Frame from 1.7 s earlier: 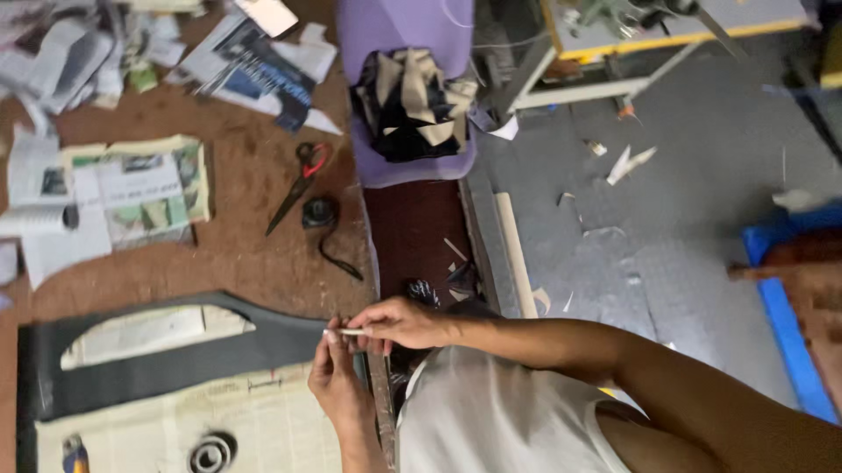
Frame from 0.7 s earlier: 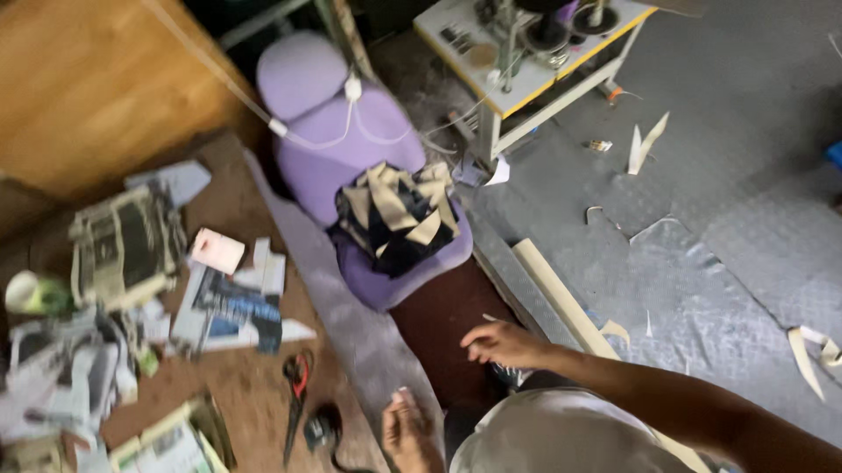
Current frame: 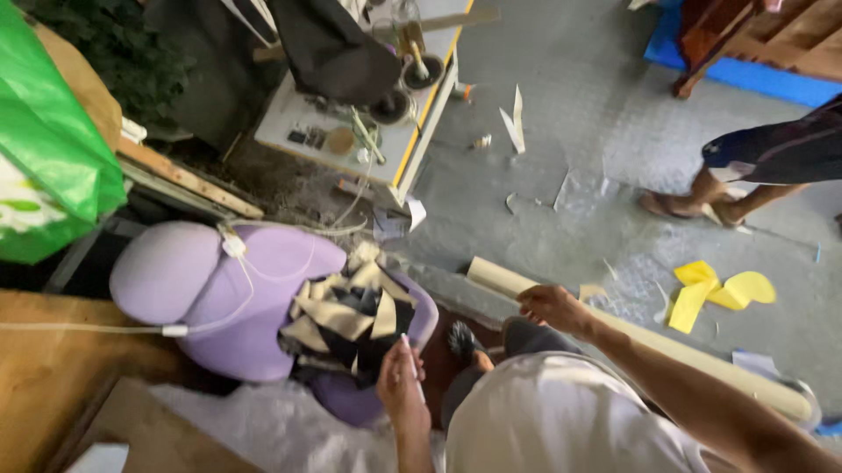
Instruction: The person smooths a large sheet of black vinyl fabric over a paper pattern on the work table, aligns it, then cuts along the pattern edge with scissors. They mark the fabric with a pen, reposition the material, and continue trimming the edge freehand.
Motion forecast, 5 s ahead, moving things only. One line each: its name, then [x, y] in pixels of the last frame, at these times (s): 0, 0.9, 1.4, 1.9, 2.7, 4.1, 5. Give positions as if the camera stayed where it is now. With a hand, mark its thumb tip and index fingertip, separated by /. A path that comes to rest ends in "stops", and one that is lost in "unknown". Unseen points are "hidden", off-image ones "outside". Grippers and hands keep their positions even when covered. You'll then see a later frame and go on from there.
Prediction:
white marking pencil: [408, 355] hidden hidden hidden hidden outside outside
long tan cardboard straightedge: [441, 22] [441, 22] [381, 19] [454, 26] [583, 18] outside outside
left hand: [402, 349]/[407, 342] [383, 266]/[389, 270] [452, 227]/[459, 233] [460, 204]/[468, 209] [508, 196]/[508, 200] outside outside
right hand: [526, 301]/[518, 299] [483, 59]/[478, 62] [463, 24]/outside [539, 33]/[525, 7] [645, 45]/[643, 36] outside outside

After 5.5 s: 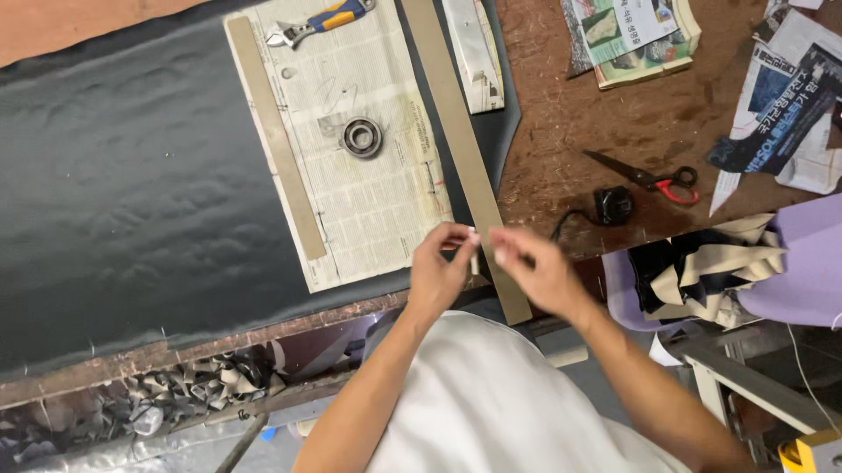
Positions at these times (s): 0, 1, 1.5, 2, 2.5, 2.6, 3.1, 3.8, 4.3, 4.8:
white marking pencil: [474, 254] [515, 276] [503, 286] [503, 168] [478, 180] [479, 179] [480, 178] [486, 175] [485, 177] [480, 181]
long tan cardboard straightedge: [457, 129] [455, 111] [447, 109] [446, 104] stops
left hand: [475, 239]/[469, 235] [448, 78]/[422, 8] [447, 84]/[429, 8] unknown
right hand: [500, 253]/[493, 230] [491, 290]/[518, 259] [478, 300]/[504, 272] [494, 164]/[496, 144] [453, 188]/[487, 145] [449, 191]/[487, 145] [450, 193]/[487, 145] [449, 196]/[488, 144] [450, 199]/[489, 146] [452, 200]/[484, 156]

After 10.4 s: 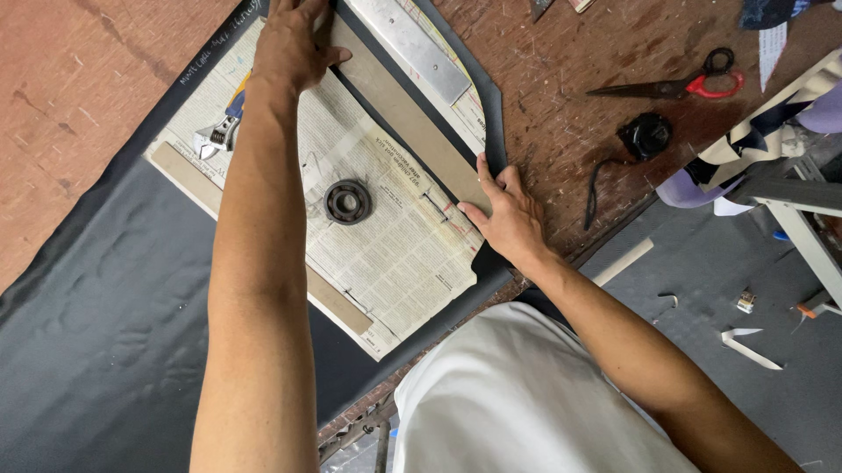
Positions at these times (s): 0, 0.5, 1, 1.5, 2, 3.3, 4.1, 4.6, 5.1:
white marking pencil: hidden hidden hidden hidden hidden [452, 126] [369, 47] [591, 247] [600, 253]
long tan cardboard straightedge: [412, 127] [412, 127] [414, 126] [415, 127] [416, 124] [417, 126] [396, 110] [411, 114] [417, 116]
left hand: [356, 52]/outside [357, 53]/outside [356, 54]/outside [356, 54]/outside [355, 55]/outside [387, 83]/outside [382, 77]/outside [366, 57]/outside [444, 221]/[429, 192]
right hand: [462, 209]/[480, 157] [464, 210]/[481, 157] [465, 208]/[481, 156] [464, 209]/[481, 156] [463, 210]/[482, 154] [458, 136]/[449, 116] [377, 48]/[382, 52] [595, 278]/[575, 251] [558, 275]/[581, 240]

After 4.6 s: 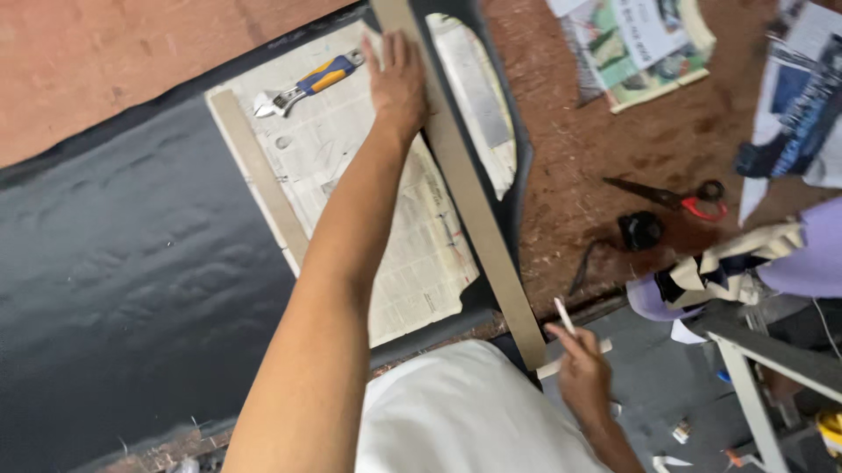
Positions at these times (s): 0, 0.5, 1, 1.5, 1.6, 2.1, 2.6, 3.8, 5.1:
white marking pencil: [566, 319] [575, 324] [613, 222] [683, 131] [681, 131] [681, 144] [681, 144] [681, 144] hidden
long tan cardboard straightedge: [451, 151] [463, 146] [544, 87] [581, 212] stops
red and black handled scissors: [671, 198] [671, 198] [671, 198] [671, 198] [671, 198] [680, 202] [679, 208] [556, 336] [544, 339]
left hand: [427, 95]/[413, 25] [448, 250]/[446, 220] [438, 291]/[434, 269] [487, 230]/[493, 199] [486, 204]/[500, 164] [486, 224]/[502, 189] [482, 225]/[499, 195] [490, 284]/[498, 201] [492, 286]/[499, 198]
right hand: [561, 350]/[550, 320] [531, 334]/[561, 309] [564, 227]/[604, 197] [634, 151]/[664, 114] [645, 156]/[670, 121] [683, 240]/[693, 207] [672, 243]/[684, 194] [569, 377]/[562, 336] [537, 380]/[539, 360]

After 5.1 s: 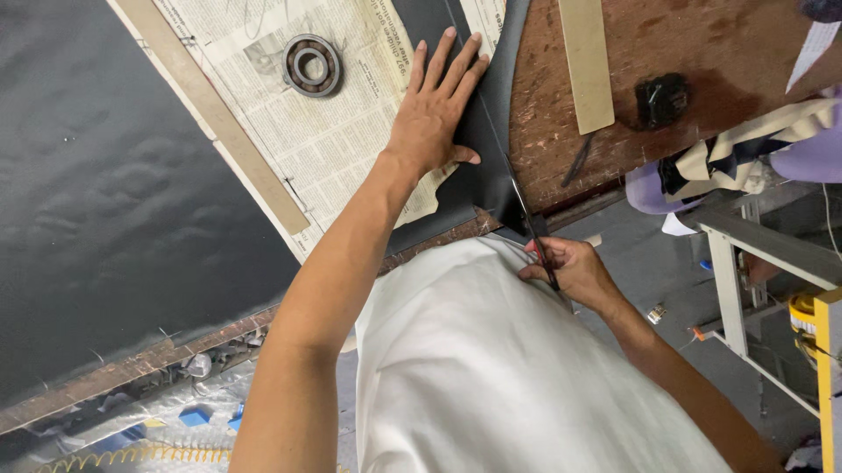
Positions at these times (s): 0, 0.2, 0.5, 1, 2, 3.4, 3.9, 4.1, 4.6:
red and black handled scissors: [533, 230] [533, 230] [530, 226] [522, 216] [509, 186] [503, 166] [500, 159] [501, 158] [495, 138]
left hand: [475, 172]/[485, 54] [474, 171]/[484, 55] [472, 172]/[484, 55] [470, 173]/[481, 59] [471, 171]/[480, 58] [467, 171]/[479, 55] [463, 142]/[479, 63] [463, 143]/[480, 65] [468, 164]/[480, 63]
right hand: [522, 273]/[526, 253] [523, 271]/[526, 254] [521, 271]/[526, 255] [510, 263]/[522, 248] [497, 242]/[507, 227] [490, 215]/[500, 203] [486, 206]/[497, 192] [486, 205]/[496, 190] [481, 193]/[492, 179]

